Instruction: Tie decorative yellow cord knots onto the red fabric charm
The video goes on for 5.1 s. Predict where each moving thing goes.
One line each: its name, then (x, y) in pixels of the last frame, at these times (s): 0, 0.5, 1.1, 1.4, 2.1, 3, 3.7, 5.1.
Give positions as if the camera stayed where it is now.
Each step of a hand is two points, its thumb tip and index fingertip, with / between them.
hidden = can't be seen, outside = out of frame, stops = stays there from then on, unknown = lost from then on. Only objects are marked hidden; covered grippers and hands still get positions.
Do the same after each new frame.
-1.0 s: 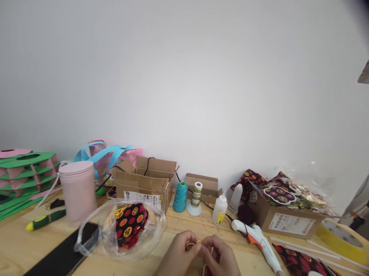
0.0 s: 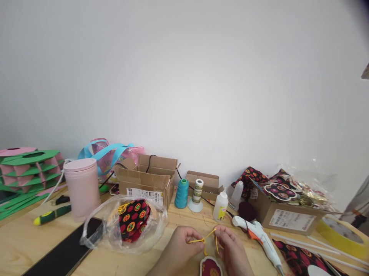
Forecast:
yellow cord: (206, 240) (205, 238) (208, 238) (207, 242) (208, 240) (196, 239) (201, 240) (203, 242)
red fabric charm: (211, 268) (209, 267) (210, 267) (208, 268) (208, 267) (206, 267) (209, 275) (207, 273)
right hand: (215, 228)/(216, 233) (217, 227)/(216, 228) (218, 227)/(219, 226) (216, 232)/(218, 230) (218, 229)/(219, 226) (202, 239)/(197, 238) (209, 236)/(206, 243) (208, 234)/(208, 244)

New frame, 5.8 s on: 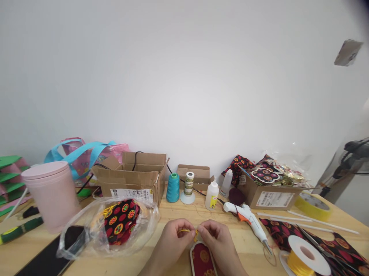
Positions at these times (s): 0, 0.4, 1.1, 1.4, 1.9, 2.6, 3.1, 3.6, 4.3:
left hand: (196, 230)/(196, 233) (195, 231)/(194, 235) (199, 231)/(195, 238) (200, 230)/(197, 237) (197, 225)/(194, 232) (197, 225)/(195, 231) (196, 224)/(192, 235) stops
right hand: (198, 226)/(197, 234) (198, 227)/(197, 235) (199, 227)/(198, 234) (199, 225)/(199, 232) (199, 224)/(200, 233) (206, 220)/(202, 224) (205, 221)/(199, 219) (192, 234)/(190, 222) (200, 222)/(196, 221)

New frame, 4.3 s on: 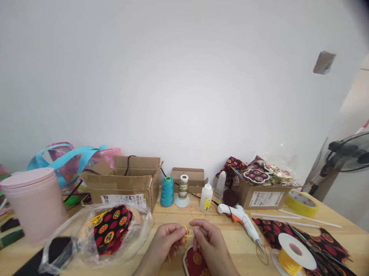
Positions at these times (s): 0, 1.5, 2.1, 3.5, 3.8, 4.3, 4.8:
yellow cord: (187, 237) (189, 233) (193, 234) (193, 233) (193, 232) (191, 230) (181, 249)
left hand: (187, 227)/(184, 240) (193, 231)/(190, 243) (190, 228)/(188, 240) (189, 235)/(189, 244) (189, 231)/(189, 241) (194, 235)/(191, 246) (192, 231)/(183, 250)
right hand: (193, 226)/(190, 224) (189, 231)/(189, 235) (198, 220)/(198, 230) (192, 237)/(194, 243) (197, 226)/(196, 233) (188, 237)/(188, 242) (182, 256)/(179, 258)

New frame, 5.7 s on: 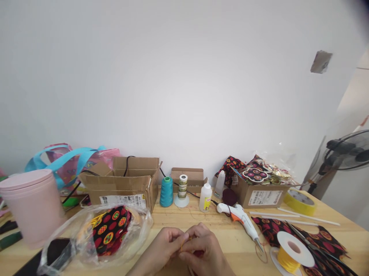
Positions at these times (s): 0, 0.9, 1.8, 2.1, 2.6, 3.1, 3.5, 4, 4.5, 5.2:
yellow cord: (182, 247) (195, 233) (184, 242) (185, 239) (184, 236) (186, 232) (185, 233) (188, 234) stops
red fabric charm: hidden (202, 264) (195, 268) (195, 265) (196, 260) (197, 260) (196, 260) (196, 262) stops
left hand: (191, 231)/(186, 249) (192, 236)/(189, 247) (187, 250)/(188, 255) (188, 238)/(186, 247) (187, 227)/(180, 247) (188, 226)/(181, 243) (188, 225)/(180, 242) (188, 226)/(182, 244) (188, 230)/(189, 241) (188, 231)/(190, 244)
right hand: (181, 253)/(176, 256) (193, 224)/(194, 228) (188, 247)/(185, 249) (189, 245)/(184, 248) (190, 244)/(183, 247) (188, 239)/(185, 245) (189, 240)/(183, 243) (190, 240)/(187, 254) (191, 241)/(192, 253) (190, 237)/(193, 250)

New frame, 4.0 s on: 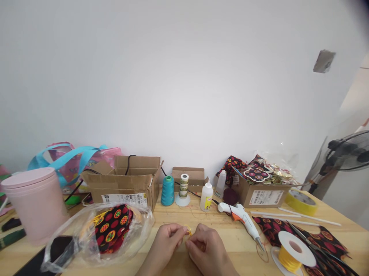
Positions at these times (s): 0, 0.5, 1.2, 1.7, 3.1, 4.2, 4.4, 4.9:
left hand: (189, 225)/(183, 242) (189, 229)/(190, 240) (190, 229)/(191, 242) (190, 229)/(190, 242) (191, 230)/(192, 239) (191, 233)/(192, 238) (189, 232)/(191, 235) (192, 230)/(193, 236)
right hand: (191, 239)/(189, 252) (193, 239)/(193, 251) (192, 236)/(194, 249) (190, 234)/(190, 240) (188, 232)/(189, 236) (188, 232)/(185, 235) (189, 232)/(186, 237) (191, 229)/(190, 235)

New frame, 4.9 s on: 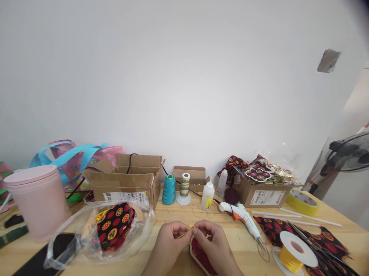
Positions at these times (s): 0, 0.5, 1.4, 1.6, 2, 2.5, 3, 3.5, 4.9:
yellow cord: (190, 230) (192, 231) (193, 229) (194, 228) (194, 233) (187, 235) (187, 237) (186, 235) (187, 234)
left hand: (193, 229)/(195, 235) (195, 232)/(196, 236) (193, 224)/(192, 233) (194, 225)/(192, 232) (195, 235)/(194, 235) (191, 234)/(191, 236) (190, 230)/(189, 238) (193, 231)/(191, 239) (188, 225)/(188, 232)
right hand: (193, 228)/(191, 234) (194, 228)/(198, 227) (203, 216)/(203, 223) (207, 213)/(206, 220) (202, 217)/(204, 224) (191, 231)/(193, 237) (192, 236)/(189, 245) (191, 234)/(190, 243) (192, 230)/(193, 238)

